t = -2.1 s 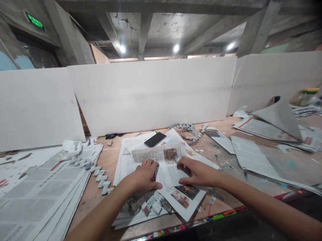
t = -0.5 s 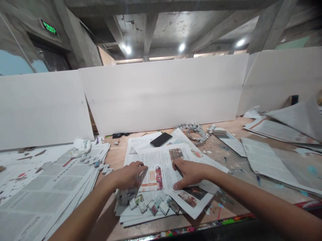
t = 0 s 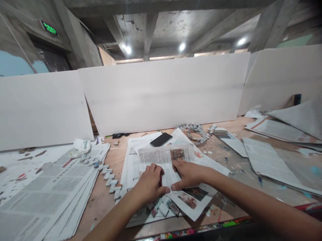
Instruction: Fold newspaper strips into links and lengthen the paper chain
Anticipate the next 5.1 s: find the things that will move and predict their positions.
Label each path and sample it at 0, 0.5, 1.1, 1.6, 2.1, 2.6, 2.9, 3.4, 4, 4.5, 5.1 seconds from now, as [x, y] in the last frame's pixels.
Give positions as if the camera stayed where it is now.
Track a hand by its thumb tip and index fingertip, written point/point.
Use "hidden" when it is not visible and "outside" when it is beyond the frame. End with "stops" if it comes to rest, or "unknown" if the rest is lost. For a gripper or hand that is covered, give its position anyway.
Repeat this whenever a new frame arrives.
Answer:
printed newspaper sheet with a red picture: [167, 169] [170, 169] [171, 169] [168, 168] [167, 170] [167, 171] [167, 166] [166, 166] [166, 169] [165, 167] [161, 156]
left hand: [168, 191]/[164, 177] [164, 190]/[164, 177] [165, 190]/[164, 176] [164, 190]/[160, 176] [137, 192]/[140, 178] [145, 165]/[146, 162] [142, 170]/[150, 169] [143, 171]/[149, 167] [147, 162]/[147, 153] [160, 187]/[163, 186] [153, 168]/[156, 170]
right hand: [173, 191]/[174, 172] [195, 188]/[195, 176] [209, 176]/[209, 175] [174, 188]/[179, 180] [175, 187]/[180, 180] [178, 186]/[181, 181] [178, 182]/[181, 181] [177, 179]/[179, 179] [177, 167]/[173, 159] [176, 169]/[173, 165] [165, 165]/[162, 166]

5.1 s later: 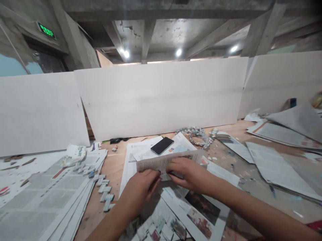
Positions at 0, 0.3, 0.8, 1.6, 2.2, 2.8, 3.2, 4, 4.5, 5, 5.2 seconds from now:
printed newspaper sheet with a red picture: [166, 165] [160, 166] [157, 166] [158, 162] [163, 167] [164, 168] [161, 175] [167, 167] [163, 173] [159, 163] [159, 162]
left hand: [158, 180]/[160, 182] [156, 177]/[156, 183] [149, 171]/[151, 175] [154, 173]/[157, 174] [142, 165]/[144, 165] [142, 162]/[144, 154] [157, 171]/[158, 173] [133, 157]/[135, 156] [157, 167]/[157, 169] [143, 159]/[143, 161] [143, 160]/[143, 161]
right hand: [171, 176]/[167, 177] [165, 173]/[163, 175] [188, 150]/[187, 152] [163, 173]/[162, 175] [169, 162]/[169, 165] [171, 161]/[171, 165] [164, 172]/[164, 174] [173, 159]/[171, 162] [169, 166]/[167, 169] [182, 150]/[180, 153] [188, 145]/[186, 148]

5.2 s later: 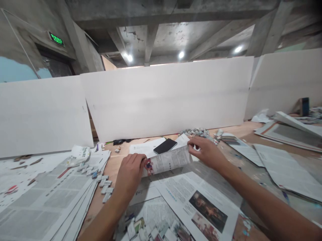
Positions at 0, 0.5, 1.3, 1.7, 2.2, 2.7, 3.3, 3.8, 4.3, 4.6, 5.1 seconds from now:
printed newspaper sheet with a red picture: [162, 163] [163, 171] [162, 165] [163, 167] [162, 175] [169, 165] [194, 149] [202, 165] [181, 195] stops
thin shiny strip: hidden hidden hidden hidden hidden hidden hidden hidden [135, 163] [135, 159] [162, 163]
left hand: [145, 160]/[146, 161] [154, 166]/[154, 167] [146, 162]/[146, 164] [148, 163]/[149, 165] [158, 170]/[161, 171] [140, 159]/[142, 159] [132, 169]/[138, 161] [133, 172]/[135, 169] [126, 165]/[129, 166] [127, 160]/[130, 160] [159, 171]/[162, 168]
right hand: [192, 146]/[190, 149] [169, 164]/[165, 163] [192, 145]/[191, 147] [173, 158]/[169, 150] [166, 171]/[163, 174] [178, 157]/[175, 158] [206, 132]/[201, 129] [189, 145]/[187, 147] [176, 159]/[172, 159] [169, 171]/[165, 163] [172, 156]/[164, 162]

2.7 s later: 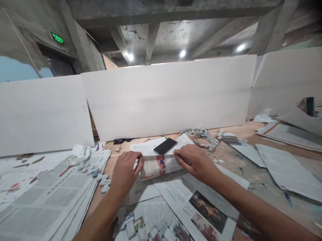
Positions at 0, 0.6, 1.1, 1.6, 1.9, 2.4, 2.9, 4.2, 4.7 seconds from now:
printed newspaper sheet with a red picture: [169, 165] [194, 149] [202, 165] [181, 195] [180, 196] [182, 195] [186, 198] [189, 192] [174, 181]
thin shiny strip: hidden hidden hidden [135, 163] [135, 159] [162, 163] [170, 151] [182, 140] [179, 140]
left hand: [140, 159]/[142, 159] [132, 169]/[138, 160] [133, 171]/[135, 169] [126, 164]/[129, 165] [127, 159]/[130, 159] [159, 171]/[162, 168] [163, 170]/[164, 176] [185, 168]/[185, 162] [151, 155]/[159, 157]
right hand: [178, 157]/[175, 158] [206, 132]/[202, 129] [190, 145]/[187, 147] [176, 158]/[172, 159] [168, 171]/[165, 163] [172, 156]/[164, 162] [171, 161]/[169, 166] [189, 139]/[186, 140] [190, 142]/[192, 144]

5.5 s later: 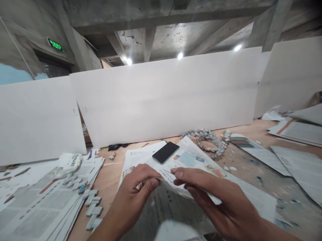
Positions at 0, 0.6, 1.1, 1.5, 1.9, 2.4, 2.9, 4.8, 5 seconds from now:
printed newspaper sheet with a red picture: [174, 199] [177, 198] [174, 199] [176, 200] [172, 200] [169, 201] [171, 202] [216, 230] outside
left hand: [158, 178]/[163, 184] [161, 180]/[163, 185] [160, 180]/[162, 184] [156, 177]/[158, 180] [156, 175]/[160, 180] [161, 179]/[164, 182] [160, 180]/[162, 184] [130, 219]/[125, 186] [183, 199]/[165, 169]
right hand: [192, 192]/[177, 178] [201, 193]/[187, 183] [198, 197]/[184, 186] unknown

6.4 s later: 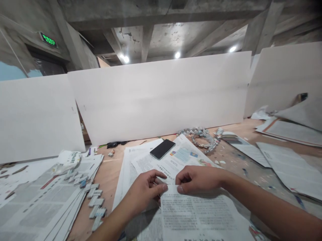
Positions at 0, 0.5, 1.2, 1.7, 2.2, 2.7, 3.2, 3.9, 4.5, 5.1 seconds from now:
printed newspaper sheet with a red picture: [201, 220] [203, 219] [207, 214] [208, 214] [207, 215] [211, 212] [208, 210] [217, 212] [214, 210] [209, 206]
left hand: [170, 187]/[168, 180] [164, 176]/[165, 179] [160, 172]/[161, 172] [163, 175]/[164, 173] [165, 178]/[164, 176] [164, 176]/[161, 176] [165, 177]/[163, 177] [165, 178]/[164, 178] [168, 181]/[166, 180] [164, 181]/[164, 176]
right hand: [179, 192]/[183, 195] [177, 190]/[190, 194] [178, 181]/[189, 184] [179, 180]/[188, 184] [179, 180]/[181, 185] [176, 178]/[181, 182] [175, 174]/[181, 178] [177, 176]/[185, 179] [175, 172]/[183, 177] [176, 167]/[174, 166]

